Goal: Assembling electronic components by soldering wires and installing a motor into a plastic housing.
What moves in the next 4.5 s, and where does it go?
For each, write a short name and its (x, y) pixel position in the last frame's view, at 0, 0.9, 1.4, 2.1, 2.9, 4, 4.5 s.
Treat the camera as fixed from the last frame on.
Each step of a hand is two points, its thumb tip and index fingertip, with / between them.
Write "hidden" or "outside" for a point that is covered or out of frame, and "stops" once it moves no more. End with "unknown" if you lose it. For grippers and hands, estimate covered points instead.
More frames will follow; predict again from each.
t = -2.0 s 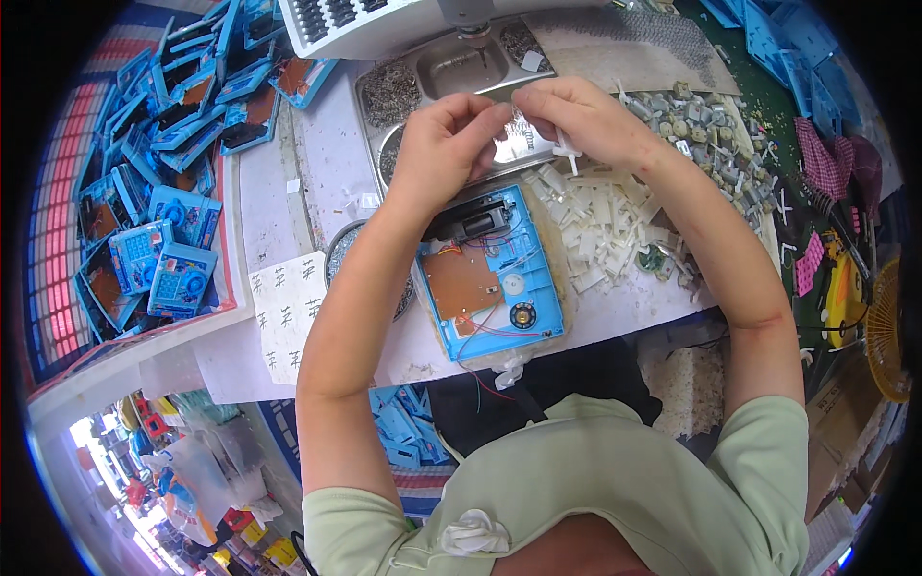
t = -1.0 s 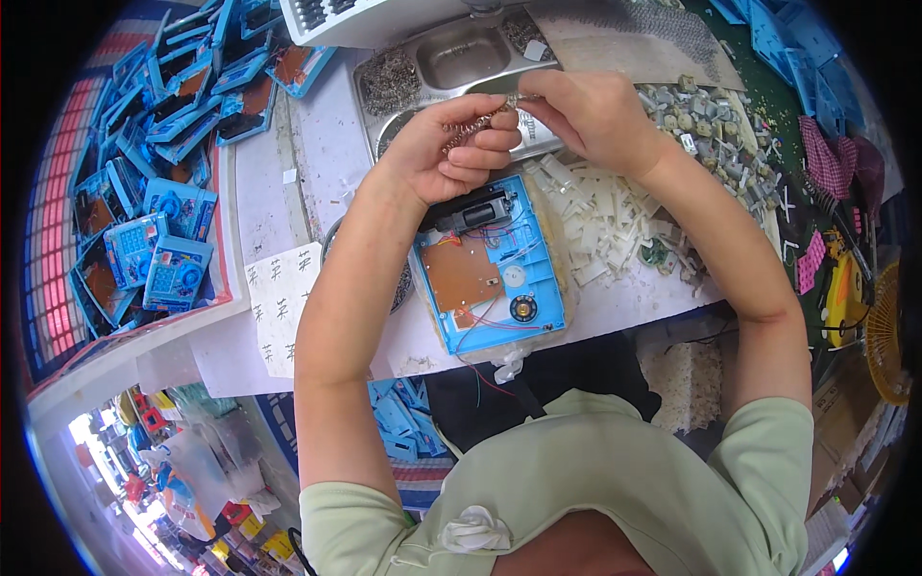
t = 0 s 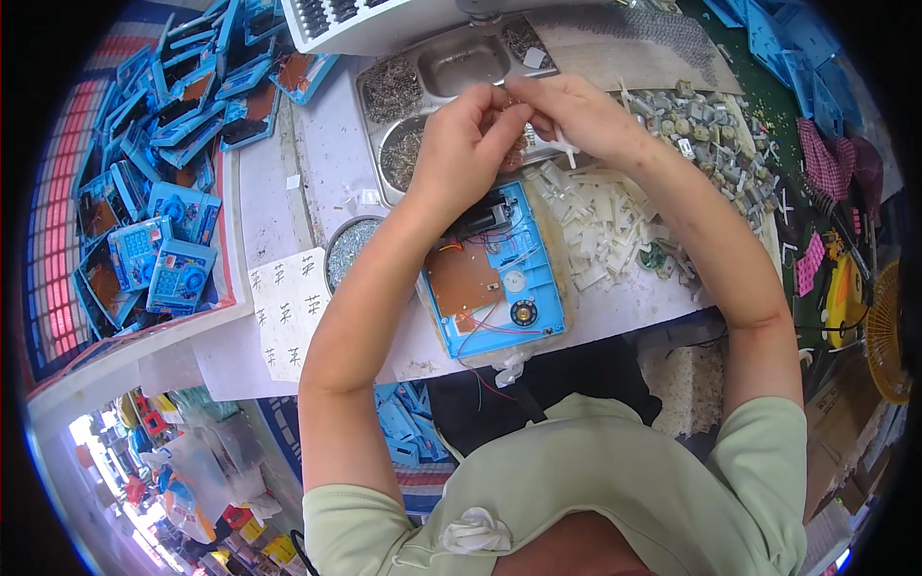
white plastic latch piece: (565, 147) (576, 153) (576, 150) (568, 146) (560, 143) (545, 169) (566, 171)
tangled bunch of metal springs: (516, 141) (521, 120) (494, 156) (476, 152) (508, 124) (494, 142) (489, 150)
left hand: (522, 111)/(518, 118) (518, 111)/(524, 137) (510, 119)/(504, 159) (495, 124)/(482, 159) (506, 126)/(508, 137) (489, 127)/(467, 163) (497, 127)/(479, 170)
right hand: (511, 85)/(525, 125) (522, 100)/(539, 131) (526, 101)/(521, 108) (521, 141)/(521, 126) (519, 99)/(523, 111) (514, 130)/(515, 135) (503, 124)/(518, 150)

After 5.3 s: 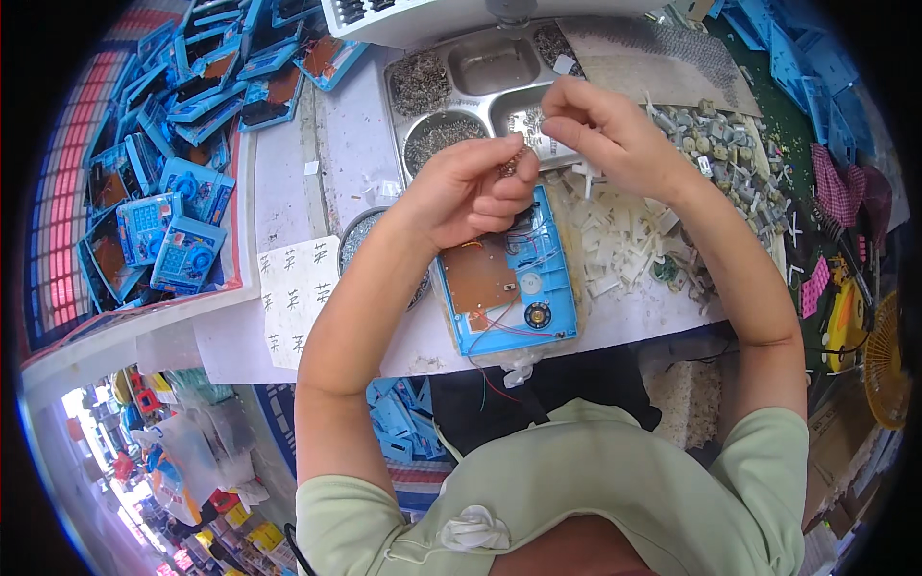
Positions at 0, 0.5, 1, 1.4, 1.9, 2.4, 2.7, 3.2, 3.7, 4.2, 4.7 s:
white plastic latch piece: (588, 171) (575, 175) (578, 178) (581, 181) (585, 184) (595, 185) (610, 201) hidden hidden hidden hidden
tangled bunch of metal springs: (510, 164) (516, 150) (519, 139) (523, 147) (528, 156) (534, 166) (537, 172) (545, 133) hidden hidden hidden
left hand: (518, 139)/(519, 175) (529, 145)/(525, 131) (503, 131)/(515, 160) (523, 126)/(523, 167) (543, 163)/(526, 152) (549, 168)/(519, 159) (567, 190)/(531, 182) (533, 105)/(521, 181) (548, 126)/(517, 117) (566, 68)/(560, 60) (538, 76)/(527, 77)
right hand: (545, 124)/(548, 125) (527, 120)/(533, 147) (546, 144)/(544, 129) (550, 129)/(556, 116) (532, 143)/(564, 163) (536, 148)/(554, 168) (539, 168)/(569, 201) (562, 138)/(551, 124) (581, 129)/(580, 108) (642, 166)/(644, 154) (638, 163)/(641, 154)

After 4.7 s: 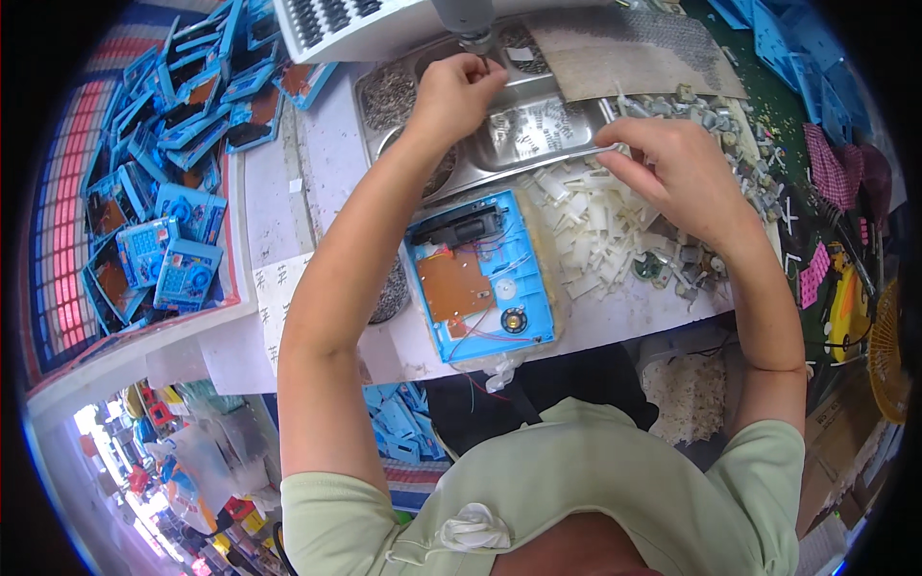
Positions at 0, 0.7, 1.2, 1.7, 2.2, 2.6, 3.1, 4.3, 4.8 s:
white plastic latch piece: hidden hidden hidden hidden hidden hidden (575, 178) (608, 182) hidden
left hand: (505, 77)/(496, 78) (408, 172)/(407, 158) (411, 78)/(411, 64) (451, 130)/(453, 109) (483, 149)/(472, 141) (519, 156)/(511, 148) (511, 151)/(504, 138) (404, 116)/(397, 107) (430, 67)/(428, 65)
right hand: (607, 159)/(611, 149) (591, 200)/(594, 184) (586, 203)/(586, 187) (587, 209)/(589, 195) (585, 211)/(589, 198) (594, 207)/(597, 194) (528, 132)/(535, 156) (568, 134)/(572, 141) (555, 166)/(561, 167)

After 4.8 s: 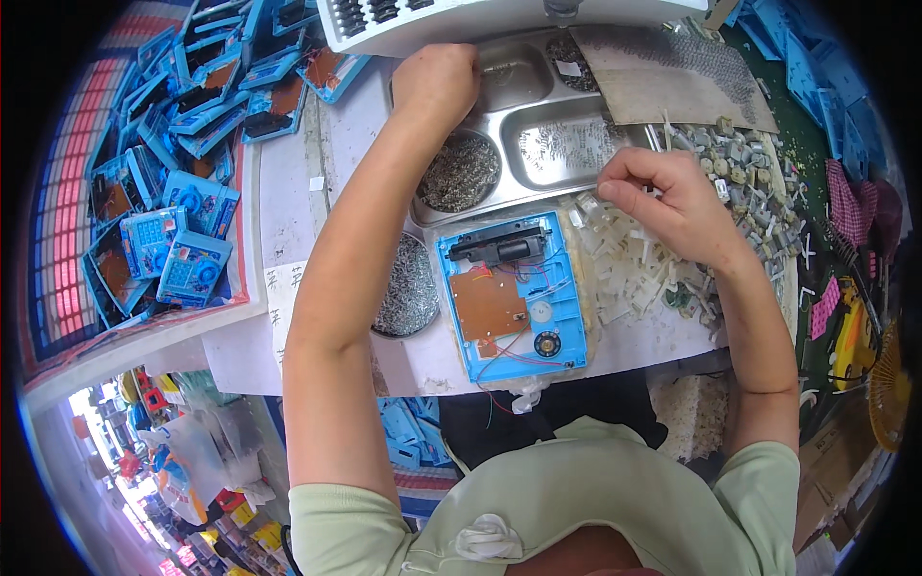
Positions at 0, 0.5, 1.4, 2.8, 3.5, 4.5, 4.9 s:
white plastic latch piece: hidden hidden (588, 271) hidden hidden (626, 191) hidden
left hand: (471, 70)/(468, 67) (480, 61)/(478, 58) (517, 239)/(513, 211) (519, 175)/(525, 224) (561, 182)/(559, 226) (563, 149)/(543, 170) (547, 160)/(547, 142)
right hand: (607, 192)/(610, 192) (598, 210)/(601, 206) (543, 205)/(552, 242) (561, 203)/(572, 200) (582, 213)/(585, 189) (599, 133)/(599, 134) (615, 212)/(612, 202)

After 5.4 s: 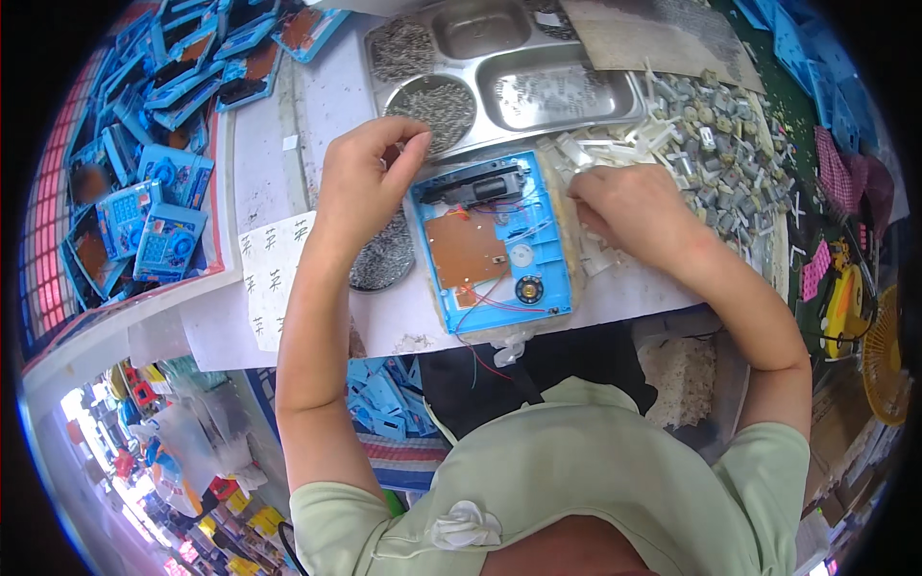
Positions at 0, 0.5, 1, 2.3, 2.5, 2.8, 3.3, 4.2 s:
left hand: (426, 140)/(423, 132) (446, 130)/(436, 110) (387, 76)/(393, 72) (475, 31)/(471, 29) (508, 7)/(504, 1) (543, 5)/outside outside (524, 37)/(517, 30)
right hand: (591, 207)/(591, 199) (586, 105)/(589, 98) (599, 104)/(602, 95) (594, 123)/(597, 110) (589, 126)/(584, 113) (592, 137)/(584, 123) (590, 141)/(587, 129) (603, 150)/(599, 136)

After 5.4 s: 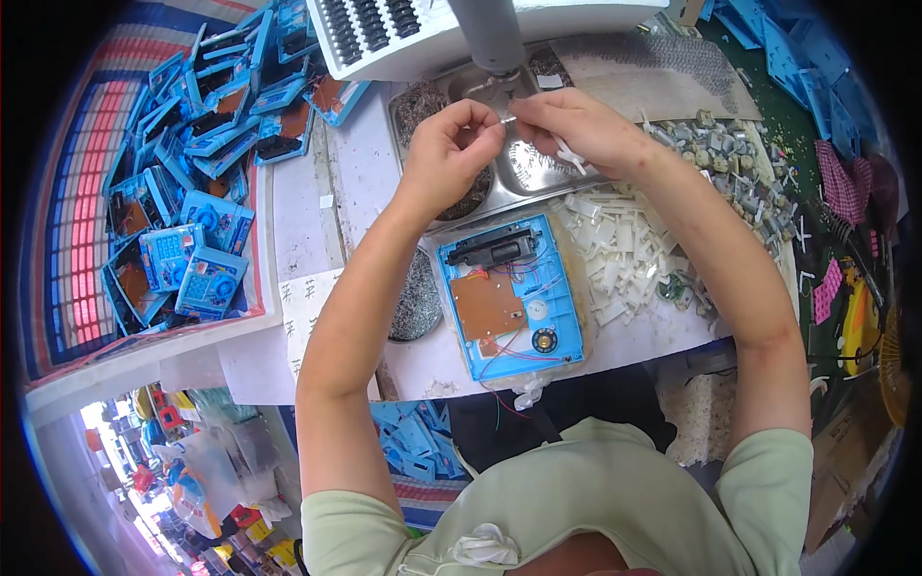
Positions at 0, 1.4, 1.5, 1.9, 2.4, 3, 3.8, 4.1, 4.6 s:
white plastic latch piece: (571, 156) (573, 174) (571, 185) (596, 244) (621, 321) (640, 402) (659, 328) (595, 352) (590, 378)
small metal spring: (507, 121) (526, 116) (515, 125) (474, 167) (426, 221) hidden hidden (559, 351) (567, 373)
left hand: (501, 133)/(495, 133) (525, 122)/(529, 130) (517, 114)/(526, 125) (526, 152)/(523, 151) (451, 219)/(445, 211) (500, 310)/(496, 305) (524, 168)/(518, 155) (544, 357)/(558, 348) (551, 364)/(561, 368)
right hand: (508, 107)/(519, 141) (529, 110)/(542, 147) (526, 118)/(544, 136) (567, 144)/(572, 124) (645, 223)/(645, 214) (641, 389)/(634, 378) (656, 352)/(656, 320) (601, 365)/(596, 341) (600, 382)/(588, 358)

